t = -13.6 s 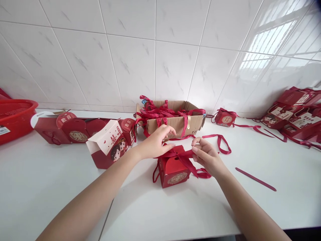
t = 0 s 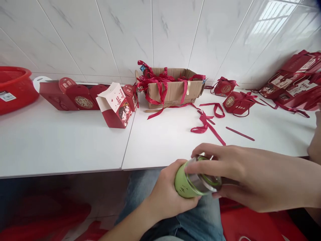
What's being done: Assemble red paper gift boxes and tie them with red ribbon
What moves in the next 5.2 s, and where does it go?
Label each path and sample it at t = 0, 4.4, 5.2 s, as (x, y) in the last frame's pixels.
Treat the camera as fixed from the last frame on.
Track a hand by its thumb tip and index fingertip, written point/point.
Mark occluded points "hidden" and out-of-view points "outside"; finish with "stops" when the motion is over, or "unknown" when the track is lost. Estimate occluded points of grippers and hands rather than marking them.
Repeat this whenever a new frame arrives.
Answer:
left hand: (200, 196)/(196, 169) (203, 235)/(208, 233) (211, 237)/(209, 234)

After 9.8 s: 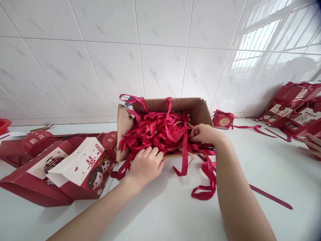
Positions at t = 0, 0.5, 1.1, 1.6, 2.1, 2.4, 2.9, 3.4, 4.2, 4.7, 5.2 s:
red and cream gift box with cartoon couple: (83, 169) (83, 169) (83, 169) (105, 165) (119, 162) (158, 172) (162, 164) (163, 168) stops
curved red handle strap: hidden (193, 125) (209, 91) (140, 152) (140, 159) (146, 168) (155, 157) (153, 157) (154, 158) (157, 159) (153, 162)
left hand: (163, 157)/(158, 160) (163, 154)/(157, 156) (157, 144)/(153, 126) unknown
right hand: (195, 141)/(194, 139) (199, 123)/(197, 124) (225, 95)/(224, 98) (160, 156)/(150, 149) (159, 165)/(157, 162) (160, 165)/(160, 167) (168, 156)/(166, 160) (163, 154)/(161, 157) (161, 154)/(162, 157) (162, 154)/(163, 157) (164, 154)/(162, 158)

